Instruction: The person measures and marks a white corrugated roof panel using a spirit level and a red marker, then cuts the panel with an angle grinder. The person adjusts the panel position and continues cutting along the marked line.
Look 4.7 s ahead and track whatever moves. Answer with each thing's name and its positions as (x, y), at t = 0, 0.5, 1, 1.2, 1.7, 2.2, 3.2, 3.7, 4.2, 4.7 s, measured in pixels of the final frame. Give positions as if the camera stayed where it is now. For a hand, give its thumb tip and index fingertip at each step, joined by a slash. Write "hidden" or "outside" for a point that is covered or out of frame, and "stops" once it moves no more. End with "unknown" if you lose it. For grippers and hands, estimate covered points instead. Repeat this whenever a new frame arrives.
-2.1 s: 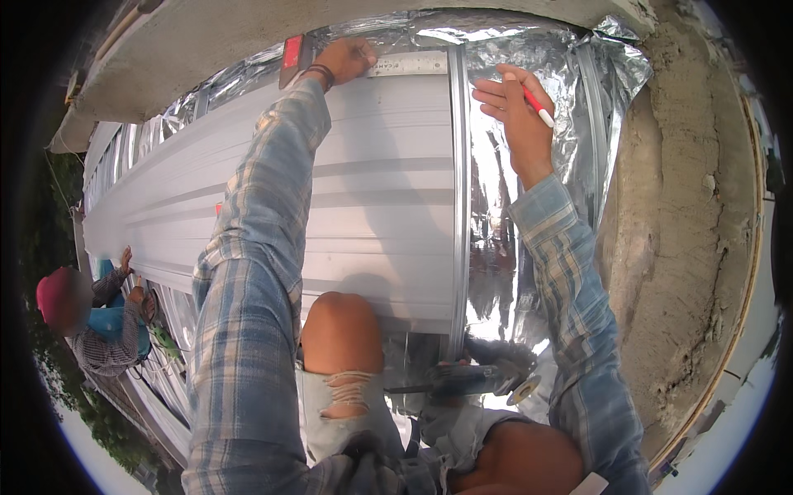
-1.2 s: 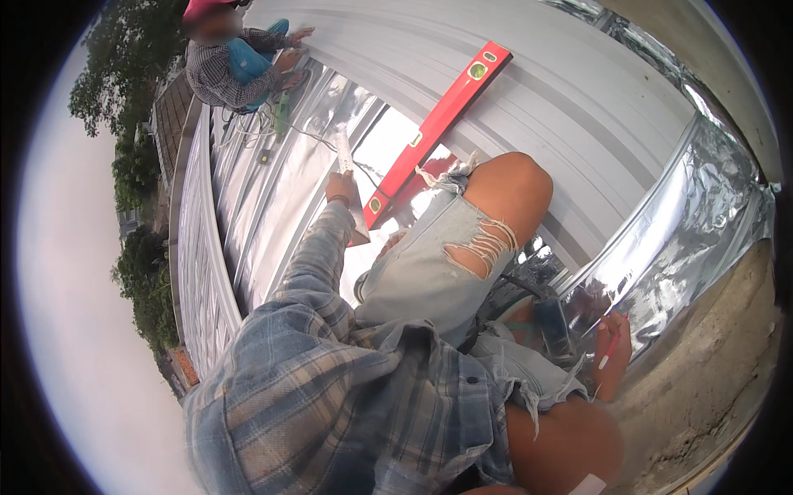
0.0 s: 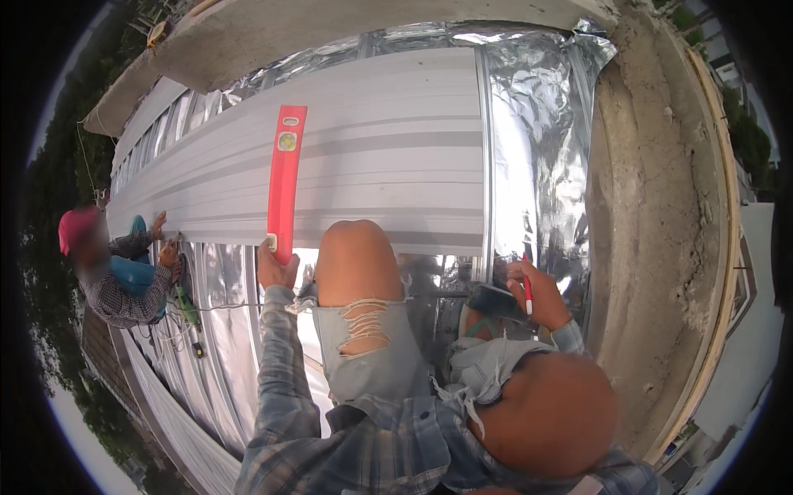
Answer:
red spirit level: (281, 235) (384, 70) (437, 155) (438, 136) (449, 139) (452, 137) (457, 136) (457, 131) (461, 136) (463, 137)
red marker with white end: (527, 287) (497, 265) (503, 288) (494, 305) (500, 303) (500, 303) (497, 261) (488, 263) (489, 269) (490, 271)
left hand: (293, 253)/(269, 238) (420, 47)/(388, 38) (460, 160)/(428, 143) (461, 143)/(430, 126) (469, 151)/(433, 124) (473, 150)/(442, 118) (462, 146)/(440, 129) (457, 116)/(425, 95) (473, 90)/(448, 77) (471, 85)/(451, 78)
right hand: (511, 284)/(512, 267) (483, 260)/(487, 254) (484, 282)/(488, 280) (471, 306)/(484, 298) (478, 298)/(489, 298) (480, 297)/(490, 298) (472, 256)/(484, 246) (464, 260)/(478, 256) (464, 264)/(478, 259) (466, 267)/(479, 261)

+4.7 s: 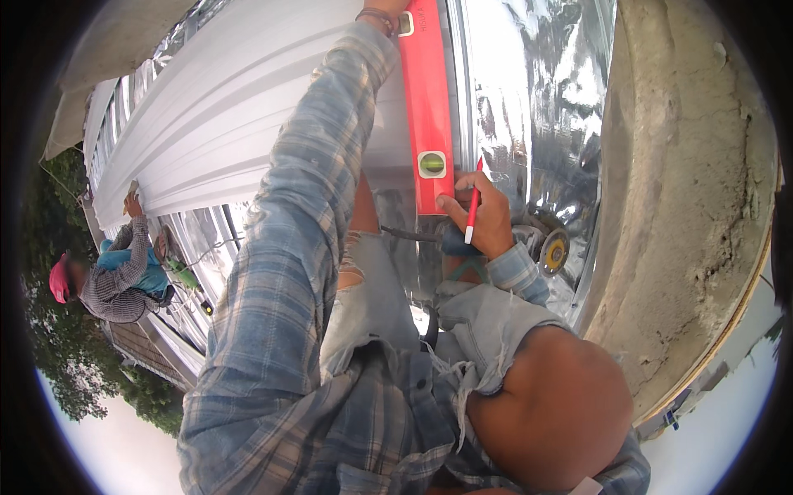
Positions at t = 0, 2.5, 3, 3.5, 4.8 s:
right hand: (443, 201)/(460, 191) (445, 203)/(467, 199) (447, 201)/(467, 200) stops

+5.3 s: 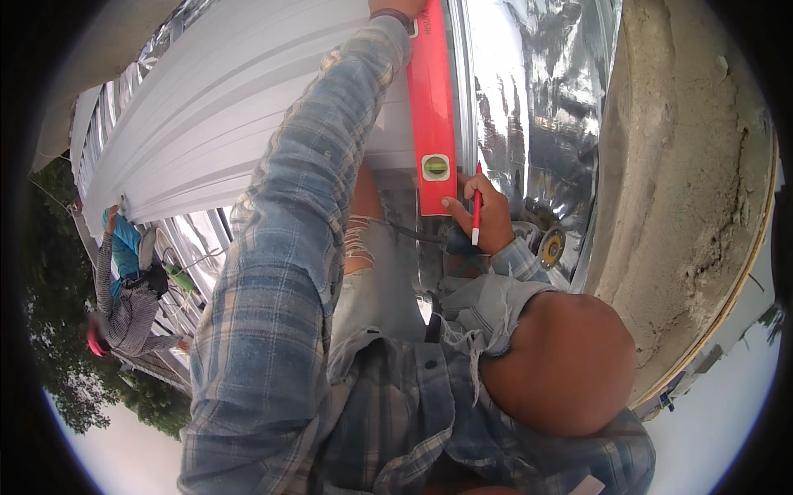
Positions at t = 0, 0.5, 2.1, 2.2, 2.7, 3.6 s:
red marker with white end: (477, 207) (474, 210) (478, 212) (477, 213) outside outside
right hand: (446, 201)/(473, 200) (445, 204)/(469, 201) (446, 207)/(472, 203) (446, 206)/(471, 201) outside outside

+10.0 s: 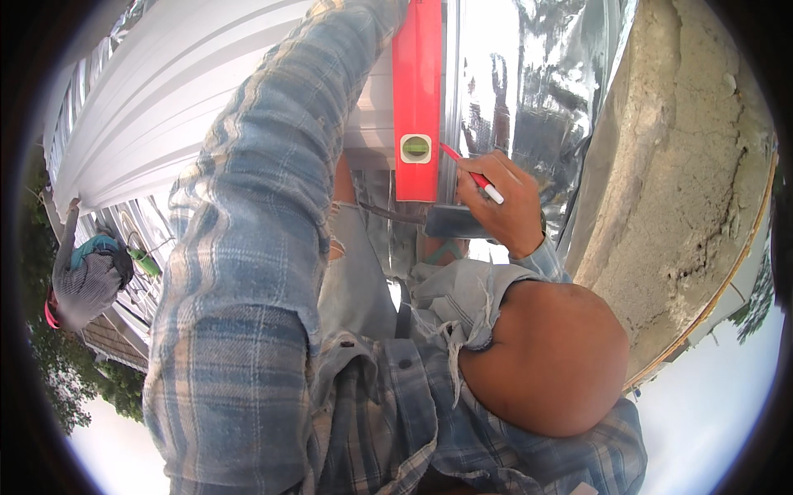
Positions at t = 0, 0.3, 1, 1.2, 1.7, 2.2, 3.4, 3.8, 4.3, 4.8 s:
red marker with white end: (475, 174) (508, 67) outside outside outside outside outside outside outside outside
right hand: (466, 176)/(465, 165) (505, 78)/(506, 60) outside outside outside outside outside outside outside outside

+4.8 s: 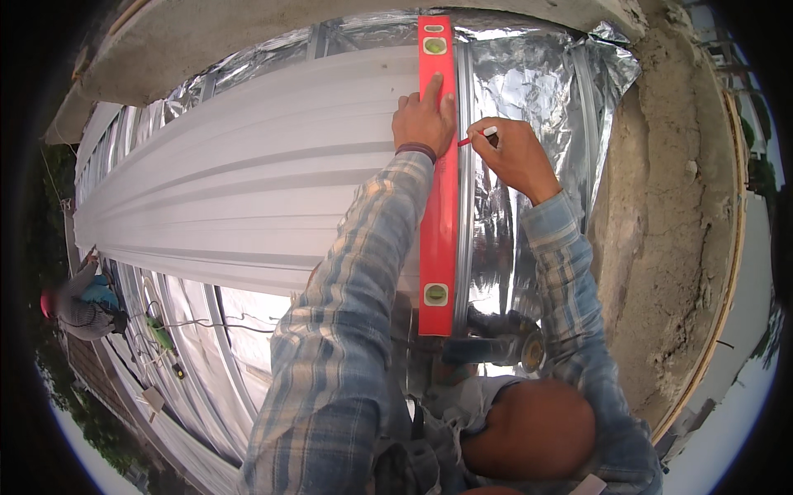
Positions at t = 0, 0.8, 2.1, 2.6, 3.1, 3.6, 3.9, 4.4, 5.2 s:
steel try square with red handle: hidden hidden hidden (303, 403) (303, 403) (303, 403) (290, 389) (253, 420) (382, 78)
red spirit level: (442, 165) (443, 163) (426, 160) (148, 276) (260, 456) (260, 434) stops
red marker with white end: (477, 136) (479, 192) (558, 231) (515, 306) (522, 253) (518, 270) (515, 278) (525, 286) (534, 284)
left hand: (448, 99)/(436, 77) (458, 96)/(435, 70) (444, 101)/(414, 62) (106, 182)/(72, 101) (294, 398)/(259, 388) (290, 390)/(267, 393) (314, 380)/(309, 388) (259, 396)/(251, 390) (397, 67)/(397, 75)
right hand: (475, 138)/(474, 140) (474, 194)/(471, 186) (545, 254)/(541, 236) (490, 325)/(504, 297) (505, 273)/(509, 241) (508, 293)/(506, 263) (504, 301)/(504, 270) (509, 313)/(514, 288) (513, 310)/(520, 286)

